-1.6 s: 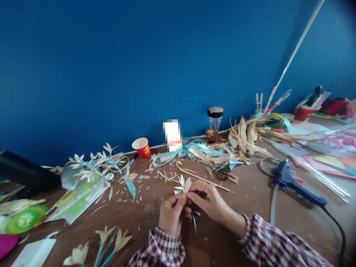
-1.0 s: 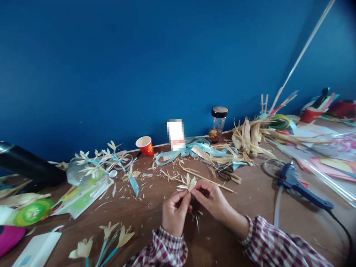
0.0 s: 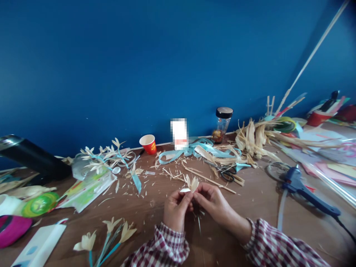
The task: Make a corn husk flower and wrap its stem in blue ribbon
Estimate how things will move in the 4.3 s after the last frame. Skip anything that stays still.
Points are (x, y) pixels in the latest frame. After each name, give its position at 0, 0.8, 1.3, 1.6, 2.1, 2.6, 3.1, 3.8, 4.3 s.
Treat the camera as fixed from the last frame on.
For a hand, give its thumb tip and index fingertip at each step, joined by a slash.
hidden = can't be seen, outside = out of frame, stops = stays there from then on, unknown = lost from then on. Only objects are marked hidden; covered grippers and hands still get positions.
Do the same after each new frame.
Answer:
right hand: (193, 193)/(194, 198) (193, 192)/(196, 198) (195, 194)/(195, 202) (194, 195)/(193, 198) (198, 191)/(198, 185) (199, 190)/(199, 186) (201, 189)/(197, 190) (196, 201)/(195, 199) (196, 192)/(193, 191)

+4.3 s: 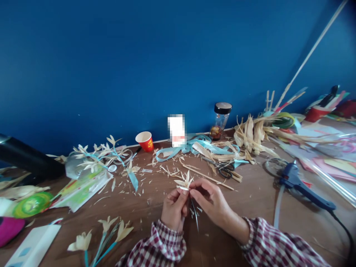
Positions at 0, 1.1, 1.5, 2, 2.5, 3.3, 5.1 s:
blue hot glue gun: (294, 179) (294, 179) (294, 179) (294, 179) (294, 179) (294, 179) (331, 170)
left hand: (188, 190)/(188, 196) (189, 192)/(189, 195) (189, 191)/(189, 196) (190, 191)/(191, 198) (193, 193)/(194, 193) (191, 193)/(193, 193) (190, 189)/(188, 186)
right hand: (193, 190)/(190, 189) (192, 190)/(194, 191) (193, 188)/(191, 189) (193, 187)/(193, 189) (192, 189)/(194, 191) (193, 188)/(192, 192) (337, 181)/(318, 179)

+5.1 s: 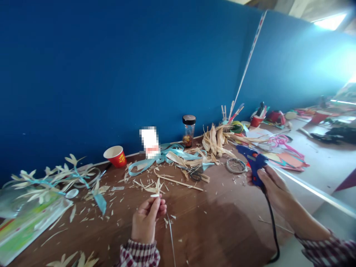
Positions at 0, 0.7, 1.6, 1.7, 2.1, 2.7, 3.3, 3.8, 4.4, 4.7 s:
blue hot glue gun: (256, 162) (186, 198) (185, 198) (185, 198) (185, 198) (185, 198) (185, 197) (187, 197) (185, 198) (184, 198)
left hand: (161, 198)/(160, 196) (157, 197)/(160, 199) (158, 197)/(161, 201) (158, 198)/(161, 201) (158, 198)/(160, 202) (159, 198)/(161, 202) (160, 198)/(161, 205) (158, 198)/(161, 202) (159, 198)/(162, 203) (159, 198)/(161, 204)
right hand: (259, 169)/(252, 170) (191, 209)/(193, 219) (190, 208)/(191, 216) (190, 209)/(192, 217) (191, 210)/(192, 218) (190, 209)/(193, 219) (190, 209)/(193, 218) (192, 209)/(195, 218) (191, 209)/(194, 218) (190, 210)/(192, 217)

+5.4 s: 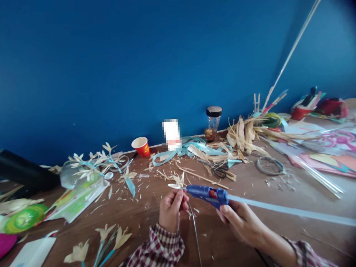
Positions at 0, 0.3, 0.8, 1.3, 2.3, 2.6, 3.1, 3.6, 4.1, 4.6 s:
blue hot glue gun: (214, 197) (213, 197) (214, 196) (214, 196) (216, 196) (214, 195) (234, 186) (290, 166) (278, 172) (275, 173)
left hand: (183, 190)/(185, 198) (183, 191)/(185, 198) (183, 190)/(185, 196) (184, 190)/(185, 196) (183, 190)/(185, 195) (183, 190)/(185, 195) (183, 189)/(185, 191) (185, 191)/(184, 188) (183, 190)/(184, 190) (183, 191)/(186, 196)
right hand: (219, 205)/(224, 220) (217, 207)/(223, 220) (218, 205)/(221, 217) (218, 206)/(222, 217) (219, 206)/(225, 219) (219, 205)/(224, 218) (240, 196)/(230, 195) (296, 175)/(296, 164) (282, 180)/(278, 168) (184, 183)/(183, 187)

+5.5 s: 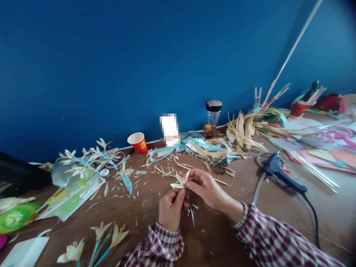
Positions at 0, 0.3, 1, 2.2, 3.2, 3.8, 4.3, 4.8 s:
right hand: (184, 183)/(187, 182) (184, 185)/(187, 183) (185, 185)/(188, 183) (185, 185)/(187, 184) (182, 189)/(182, 183) (183, 191)/(183, 189) (183, 190)/(184, 191) (183, 190)/(184, 193)

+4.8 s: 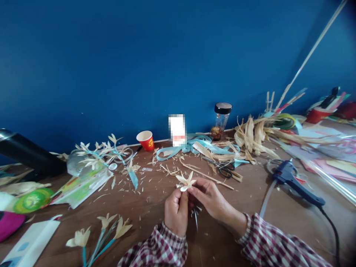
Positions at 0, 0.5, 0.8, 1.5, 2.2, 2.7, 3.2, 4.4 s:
left hand: (189, 190)/(193, 195) (187, 187)/(187, 184) (187, 187)/(186, 187) stops

